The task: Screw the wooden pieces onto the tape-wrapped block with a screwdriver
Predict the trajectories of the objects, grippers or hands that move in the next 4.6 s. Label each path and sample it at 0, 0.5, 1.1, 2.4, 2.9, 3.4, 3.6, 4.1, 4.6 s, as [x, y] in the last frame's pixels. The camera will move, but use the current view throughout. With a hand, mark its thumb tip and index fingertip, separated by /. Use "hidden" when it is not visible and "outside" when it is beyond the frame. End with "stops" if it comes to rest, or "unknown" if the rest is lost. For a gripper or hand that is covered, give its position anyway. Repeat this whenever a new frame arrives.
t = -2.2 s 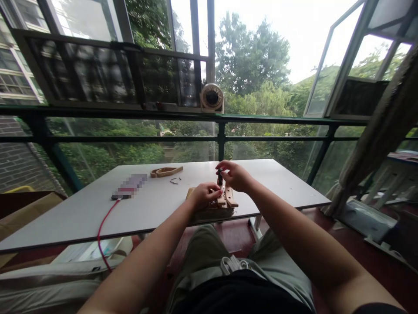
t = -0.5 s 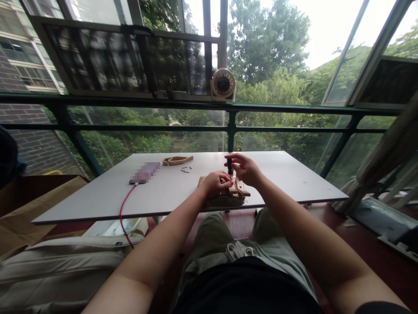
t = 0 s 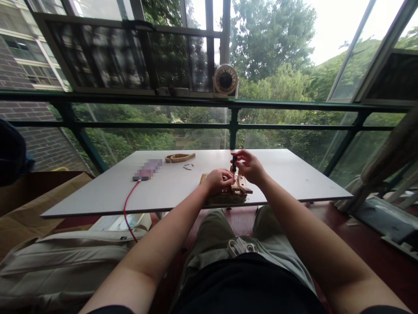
right hand: [235, 163]/[233, 156] [235, 164]/[232, 157] [236, 162]/[237, 157] [229, 162]/[233, 162] [241, 166]/[237, 166] [227, 164]/[236, 164] [229, 165]/[234, 166] [237, 164]/[228, 166] [232, 167]/[236, 167]

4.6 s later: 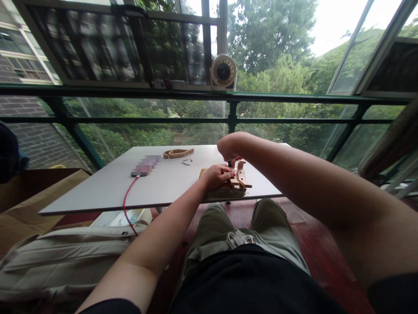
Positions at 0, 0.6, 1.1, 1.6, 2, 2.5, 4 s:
right hand: [230, 161]/[234, 162] [231, 161]/[230, 163] [234, 165]/[237, 164] [230, 165]/[237, 163] [235, 165]/[233, 161] [227, 161]/[232, 158] [221, 160]/[226, 160]

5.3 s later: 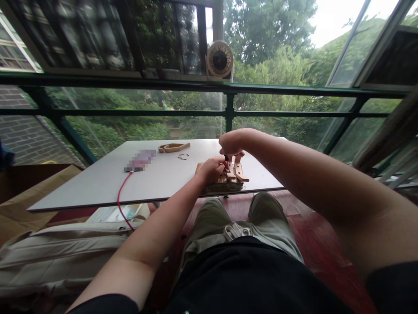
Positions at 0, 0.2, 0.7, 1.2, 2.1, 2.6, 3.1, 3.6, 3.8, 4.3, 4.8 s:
left hand: [223, 166]/[228, 169] [224, 166]/[228, 169] [232, 167]/[229, 169] [231, 168]/[230, 169] [230, 165]/[229, 167] [227, 162]/[229, 161] [231, 167]/[229, 168] stops
right hand: [221, 159]/[230, 157] [217, 153]/[230, 153] [225, 159]/[228, 160] [229, 152]/[227, 151] [232, 149]/[224, 148] [219, 150]/[232, 149] [217, 147]/[229, 148] [228, 152]/[237, 153] [224, 149]/[238, 150] [221, 148]/[234, 148] [234, 150]/[235, 151]

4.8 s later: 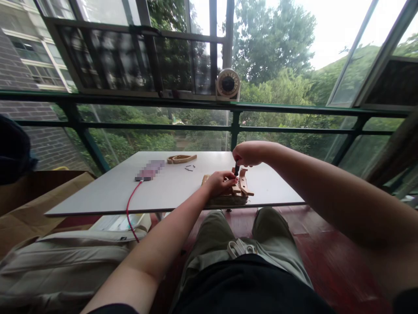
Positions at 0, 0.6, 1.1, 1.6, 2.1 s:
right hand: [241, 164]/[242, 165] [231, 165]/[246, 164] [244, 165]/[239, 166] [238, 165]/[246, 166] [236, 167]/[234, 164]

